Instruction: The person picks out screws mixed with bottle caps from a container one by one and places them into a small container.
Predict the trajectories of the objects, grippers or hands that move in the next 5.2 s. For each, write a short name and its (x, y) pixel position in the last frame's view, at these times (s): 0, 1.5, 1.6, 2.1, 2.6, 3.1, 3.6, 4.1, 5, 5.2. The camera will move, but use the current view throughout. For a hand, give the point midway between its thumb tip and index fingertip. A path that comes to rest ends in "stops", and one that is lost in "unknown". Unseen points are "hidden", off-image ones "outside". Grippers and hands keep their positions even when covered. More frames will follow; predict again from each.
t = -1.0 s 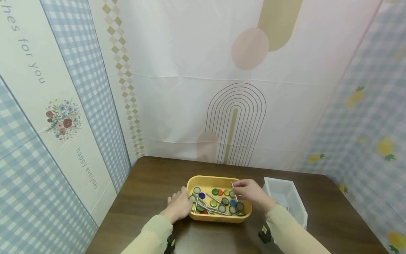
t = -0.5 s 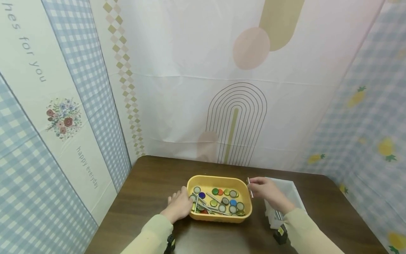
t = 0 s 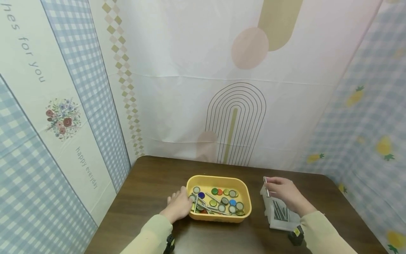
long silver screw: (266, 187) (276, 208) (276, 208) (276, 210) hidden hidden hidden hidden hidden hidden
right hand: (266, 182) (280, 205) (280, 204) (277, 191) (240, 180) (217, 194) stops

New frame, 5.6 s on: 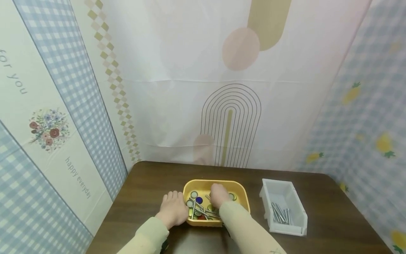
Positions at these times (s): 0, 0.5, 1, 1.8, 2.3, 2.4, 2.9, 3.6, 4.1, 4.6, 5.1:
long silver screw: (210, 200) (210, 199) (210, 199) (228, 192) (252, 190) (258, 190) (275, 194) (274, 208) (275, 212) stops
right hand: (215, 197) (215, 196) (214, 199) (230, 191) (253, 189) (258, 189) (275, 192) (277, 206) (278, 210) (279, 210) (271, 188)

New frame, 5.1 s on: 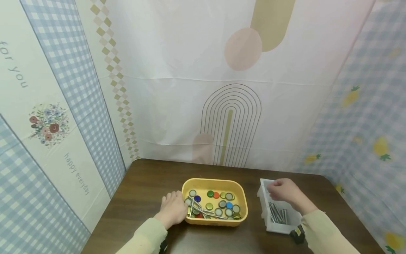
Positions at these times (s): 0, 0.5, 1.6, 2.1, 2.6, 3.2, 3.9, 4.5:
long silver screw: (217, 217) (217, 217) (215, 216) hidden hidden hidden (219, 200) (222, 198)
right hand: (269, 188) (222, 200) (217, 214) (218, 211) (218, 211) (217, 211) (220, 201) (221, 196)

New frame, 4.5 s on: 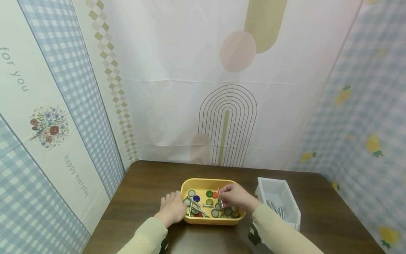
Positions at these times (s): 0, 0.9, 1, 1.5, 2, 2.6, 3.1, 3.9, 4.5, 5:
long silver screw: (220, 198) (234, 194) (238, 192) (256, 191) (271, 194) (270, 206) (271, 209) (271, 210) hidden hidden
right hand: (220, 195) (234, 190) (237, 189) (256, 187) (270, 190) (273, 204) (273, 207) (260, 187) (213, 201) (208, 205)

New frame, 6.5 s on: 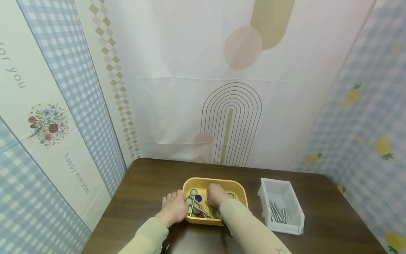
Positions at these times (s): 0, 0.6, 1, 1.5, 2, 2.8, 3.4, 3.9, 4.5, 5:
silver screw: (208, 205) (208, 206) (211, 203) (218, 198) (234, 194) (268, 192) (271, 205) (272, 210) (272, 209) hidden
right hand: (210, 202) (211, 202) (215, 201) (218, 196) (234, 192) (268, 189) (274, 203) (274, 206) (276, 207) (261, 181)

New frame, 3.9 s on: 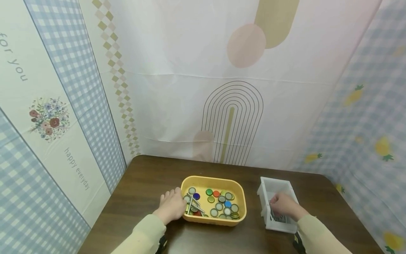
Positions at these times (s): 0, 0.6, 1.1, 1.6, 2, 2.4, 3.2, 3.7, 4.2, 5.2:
long silver screw: (197, 204) (197, 204) (197, 204) (197, 204) (197, 204) (197, 201) (199, 197) (206, 193) (215, 194) (242, 191)
right hand: (273, 206) (276, 206) (261, 180) (223, 181) (200, 195) (198, 200) (204, 198) (213, 196) (217, 197) (242, 190)

